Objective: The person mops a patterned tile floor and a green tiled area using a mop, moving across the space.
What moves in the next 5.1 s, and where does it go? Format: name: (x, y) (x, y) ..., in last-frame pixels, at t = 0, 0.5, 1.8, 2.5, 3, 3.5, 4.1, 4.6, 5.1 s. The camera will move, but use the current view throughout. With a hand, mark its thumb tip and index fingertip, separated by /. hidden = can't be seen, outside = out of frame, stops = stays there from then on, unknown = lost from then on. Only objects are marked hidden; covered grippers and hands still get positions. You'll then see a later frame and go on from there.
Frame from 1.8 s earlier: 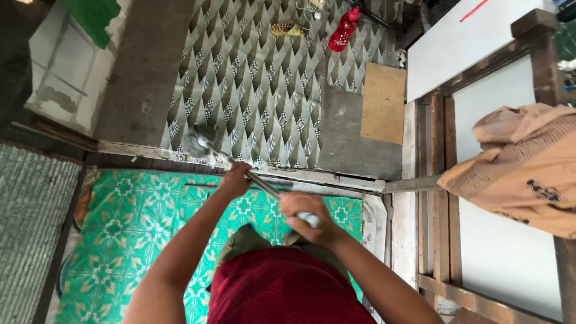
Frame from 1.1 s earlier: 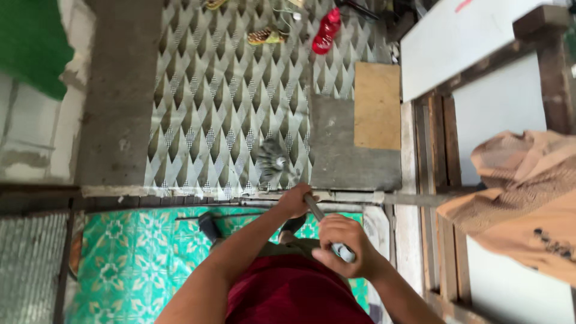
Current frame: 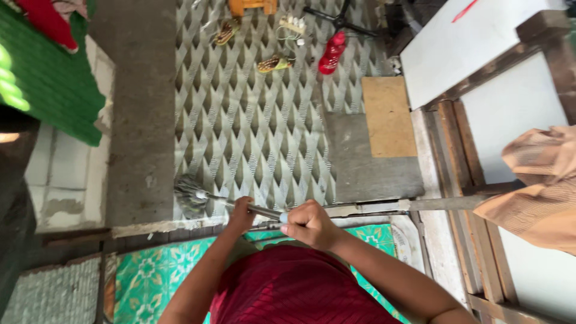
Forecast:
grey string mop with metal handle: (231, 202) (342, 186) (219, 189) (336, 183) (268, 184) (205, 177) (324, 178) (269, 165) (196, 144)
left hand: (258, 206)/(253, 195) (350, 202)/(349, 192) (248, 203)/(245, 192) (352, 213)/(349, 203) (292, 212)/(288, 205) (237, 192)/(236, 187) (342, 204)/(342, 198) (294, 190)/(293, 183) (225, 174)/(214, 154)
right hand: (285, 229)/(303, 230) (399, 228)/(419, 238) (276, 215)/(291, 218) (383, 234)/(400, 245) (320, 225)/(335, 231) (248, 202)/(259, 208) (368, 240)/(377, 249) (331, 206)/(329, 216) (220, 184)/(237, 188)

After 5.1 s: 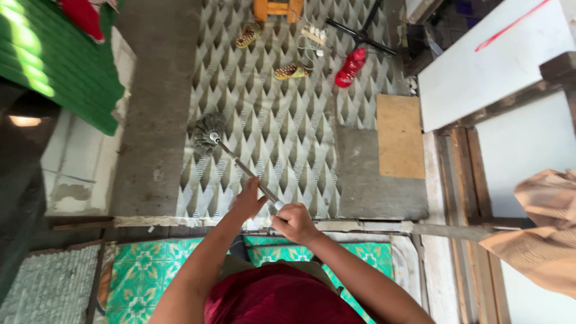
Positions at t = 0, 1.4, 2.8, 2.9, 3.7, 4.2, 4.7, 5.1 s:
grey string mop with metal handle: (245, 169) (358, 194) (305, 200) (294, 180) (276, 209) (257, 174) (279, 245) (280, 247)
left hand: (266, 200)/(256, 177) (373, 237)/(373, 220) (331, 259)/(328, 241) (315, 248)/(313, 230) (265, 255)/(267, 250) (264, 258)/(265, 250) (277, 267)/(278, 261) (280, 275)/(282, 270)
right hand: (271, 219)/(288, 225) (408, 247)/(408, 265) (346, 266)/(348, 254) (326, 235)/(328, 223) (323, 280)/(322, 258) (282, 221)/(283, 204) outside/(336, 309) outside/(333, 313)

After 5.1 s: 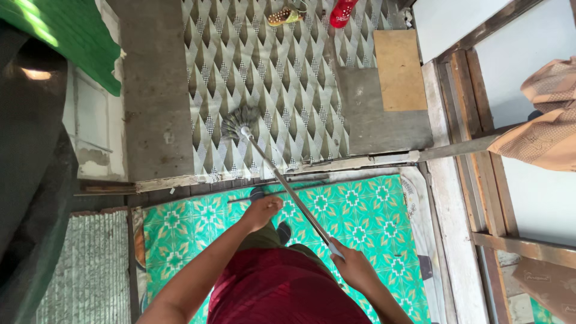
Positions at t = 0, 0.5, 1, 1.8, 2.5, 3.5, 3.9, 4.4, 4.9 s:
grey string mop with metal handle: (279, 176) (257, 165) (231, 92) (280, 192) (269, 153) (281, 215) (281, 206) (282, 137) (310, 161)
left hand: (279, 207)/(281, 203) (262, 208)/(264, 206) (204, 206)/(209, 200) (286, 224)/(288, 219) (254, 218)/(255, 215) (285, 258)/(285, 254) (276, 260)/(276, 255) (256, 227)/(257, 225) (289, 207)/(290, 203)
right hand: (333, 255)/(332, 238) (300, 224)/(300, 210) (255, 135)/(257, 128) (327, 275)/(331, 257) (296, 210)/(297, 195) (327, 311)/(331, 295) (311, 281)/(316, 266) (300, 184)/(304, 175) (338, 228)/(343, 219)

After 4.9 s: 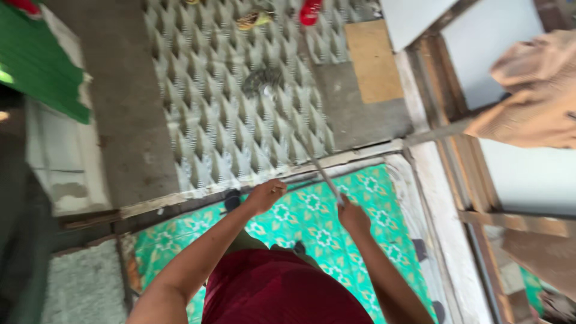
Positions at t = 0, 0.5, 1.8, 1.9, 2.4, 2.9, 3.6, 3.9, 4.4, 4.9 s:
grey string mop with metal handle: (299, 140) (317, 169) (322, 97) (322, 98) (340, 119) (362, 171) outside outside outside outside
left hand: (283, 192)/(284, 187) (324, 214)/(322, 210) (284, 189)/(282, 185) (288, 191)/(287, 187) (310, 221)/(308, 215) (333, 266)/(330, 255) outside outside outside outside
right hand: (338, 205)/(342, 194) (362, 260)/(366, 247) (353, 151)/(347, 130) (353, 156)/(347, 135) (385, 198)/(377, 169) (407, 259)/(399, 226) outside outside outside outside

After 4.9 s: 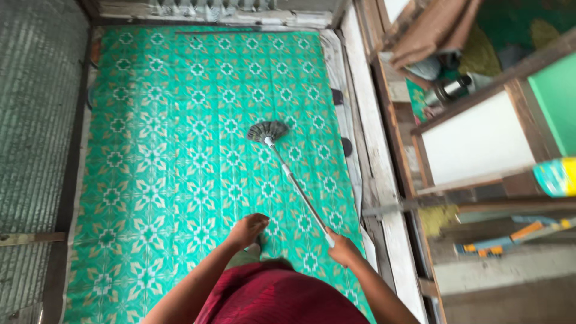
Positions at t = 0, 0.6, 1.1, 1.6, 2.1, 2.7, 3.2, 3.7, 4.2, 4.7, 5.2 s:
grey string mop with metal handle: (292, 177) (294, 234) (290, 193) (270, 138) (261, 113) (253, 66) (262, 62) (272, 88) (273, 110) (260, 53) outside
left hand: (264, 224)/(266, 220) (327, 304)/(333, 291) (293, 238)/(296, 229) (243, 202)/(245, 195) (229, 190)/(231, 186) (229, 118)/(230, 116) (235, 101)/(237, 100) (267, 131)/(270, 128) (285, 143)/(288, 142) (263, 95)/(266, 95) (231, 62)/(233, 61)
right hand: (332, 250)/(328, 226) outside/(356, 319) (335, 266)/(342, 252) (300, 172)/(303, 163) (277, 145)/(280, 139) (280, 112)/(283, 107) (283, 107)/(285, 100) (302, 151)/(307, 141) (306, 167)/(318, 164) (290, 101)/(297, 95) (247, 10)/(251, 7)

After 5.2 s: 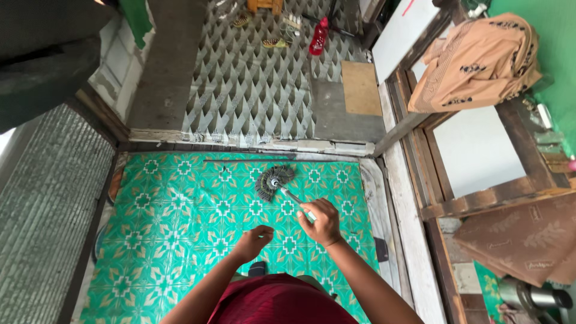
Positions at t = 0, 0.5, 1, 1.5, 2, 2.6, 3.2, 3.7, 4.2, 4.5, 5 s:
grey string mop with metal handle: (289, 194) (294, 203) (321, 258) (305, 248) (294, 240) (293, 244) (283, 189) (293, 232) (284, 260) (267, 232) (235, 198)
left hand: (271, 236)/(271, 230) (277, 249)/(276, 244) (314, 305)/(314, 298) (291, 288)/(290, 282) (274, 276)/(273, 268) (329, 315)/(329, 294) (297, 233)/(298, 219) (328, 296)/(324, 280) outside/(324, 299) (268, 309)/(268, 293) (228, 272)/(228, 264)
right hand: (298, 211)/(302, 205) (311, 234)/(317, 246) (382, 319)/outside (355, 297)/(353, 300) (305, 229)/(305, 235) (329, 323)/(332, 308) (293, 242)/(299, 230) (337, 309)/(339, 291) outside (318, 298)/(319, 280) (268, 242)/(270, 228)

